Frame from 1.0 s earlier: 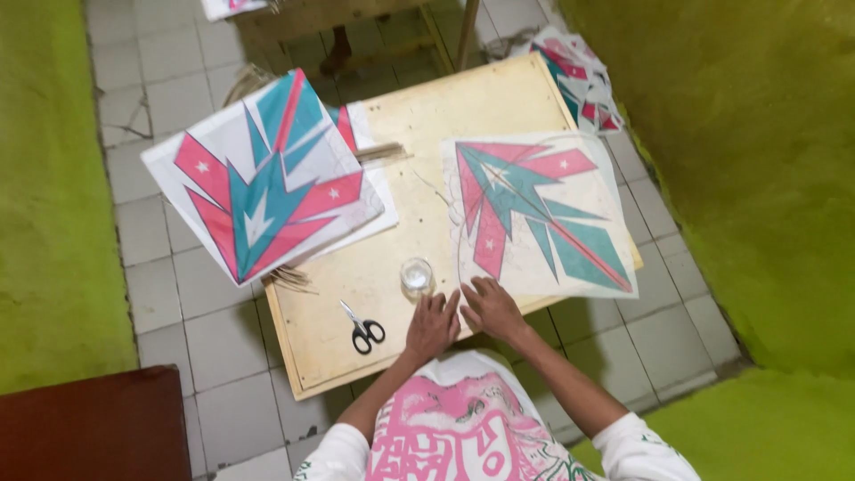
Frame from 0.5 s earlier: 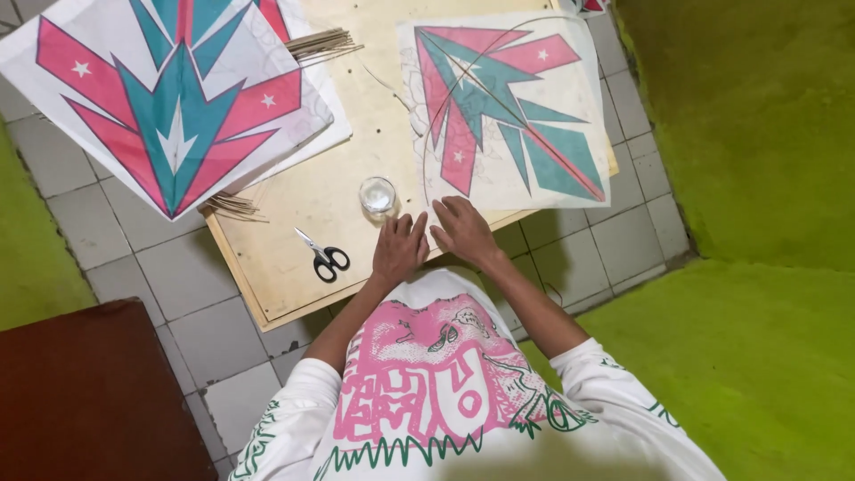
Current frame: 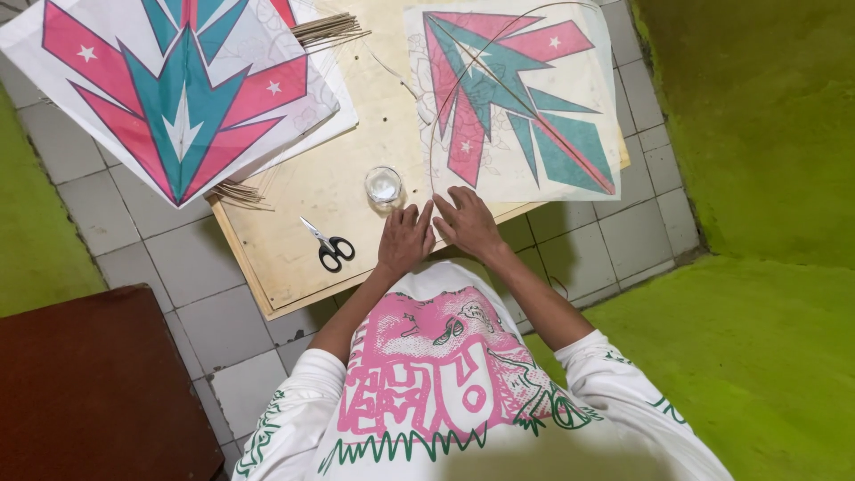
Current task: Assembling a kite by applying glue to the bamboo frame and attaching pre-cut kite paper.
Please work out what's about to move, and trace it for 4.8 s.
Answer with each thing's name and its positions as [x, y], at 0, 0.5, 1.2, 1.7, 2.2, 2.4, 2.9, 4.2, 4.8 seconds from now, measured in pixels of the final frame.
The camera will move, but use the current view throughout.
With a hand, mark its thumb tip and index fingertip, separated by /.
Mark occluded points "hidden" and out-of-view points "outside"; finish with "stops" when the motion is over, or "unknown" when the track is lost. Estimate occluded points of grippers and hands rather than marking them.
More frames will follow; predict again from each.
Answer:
pink and teal paper kite with bamboo frame: [516, 103] [516, 103] [513, 104] [517, 103] [482, 86] [468, 80] [524, 58] [520, 47] [524, 44]
small glass glue jar: [385, 188] [385, 188] [385, 188] [379, 187] [368, 180] [387, 184] [414, 182] stops
left hand: [430, 227]/[433, 202] [430, 227]/[432, 204] [404, 218]/[349, 199] [397, 204]/[355, 185] [393, 179]/[344, 182] [416, 183]/[361, 186] [439, 181]/[388, 186] [428, 180]/[387, 175] [425, 180]/[384, 177]
right hand: [434, 218]/[435, 196] [449, 202]/[450, 192] [613, 186]/[647, 191] [612, 185]/[625, 183] [554, 184]/[567, 168] [537, 181]/[542, 170] [571, 170]/[577, 169] [417, 96]/[405, 90] [436, 132]/[437, 97]

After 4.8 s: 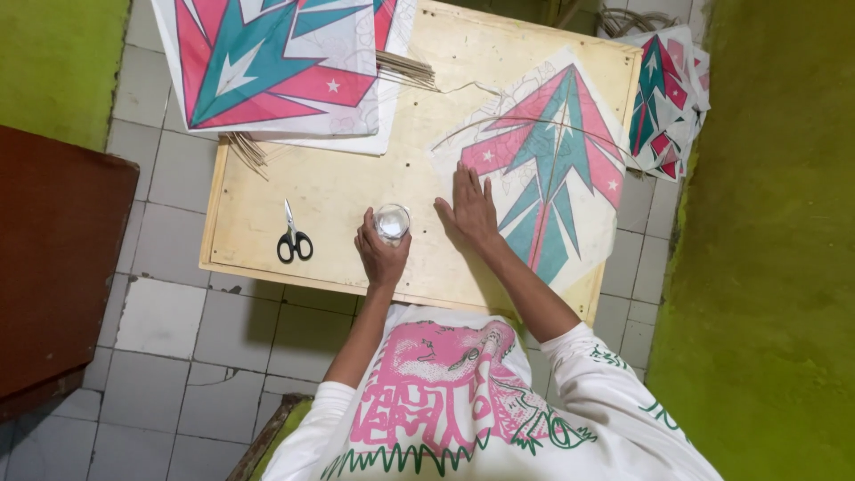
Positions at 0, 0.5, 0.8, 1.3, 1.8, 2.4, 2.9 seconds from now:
pink and teal paper kite with bamboo frame: [550, 174] [549, 174] [547, 178] [550, 177] [550, 184] [533, 187] [493, 196]
small glass glue jar: [391, 223] [391, 224] [392, 225] [394, 227] [395, 231] [380, 230] [355, 231]
left hand: [405, 231]/[369, 208] [405, 233]/[368, 209] [405, 235]/[369, 209] [408, 239]/[373, 209] [412, 244]/[377, 213] [396, 247]/[364, 204] [373, 245]/[339, 205]
right hand: [435, 198]/[456, 171] [457, 196]/[478, 162] [545, 254]/[576, 238] [525, 309]/[561, 315] [526, 320]/[543, 327] [483, 316]/[494, 322] [401, 306]/[405, 305]

